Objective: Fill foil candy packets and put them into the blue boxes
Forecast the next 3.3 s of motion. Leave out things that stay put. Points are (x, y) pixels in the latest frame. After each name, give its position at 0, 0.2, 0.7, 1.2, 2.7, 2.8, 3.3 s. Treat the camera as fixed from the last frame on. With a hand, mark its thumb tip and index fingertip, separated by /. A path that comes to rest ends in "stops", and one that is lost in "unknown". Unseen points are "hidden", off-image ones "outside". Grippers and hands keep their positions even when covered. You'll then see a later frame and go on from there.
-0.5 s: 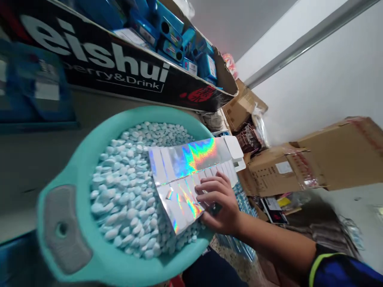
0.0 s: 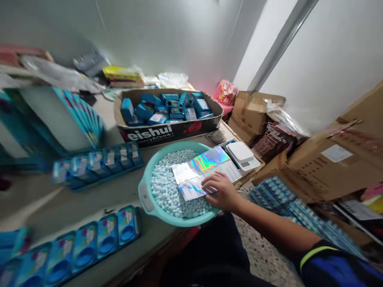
holographic foil label sheet: (203, 171) (209, 170) (197, 213) (195, 192) (170, 235) (167, 233) (184, 184)
right hand: (207, 195)/(203, 192) (206, 190)/(203, 190) (212, 209)/(207, 209) (203, 206)/(191, 198) (188, 221)/(181, 223) (187, 223)/(180, 223) (200, 178)/(197, 173)

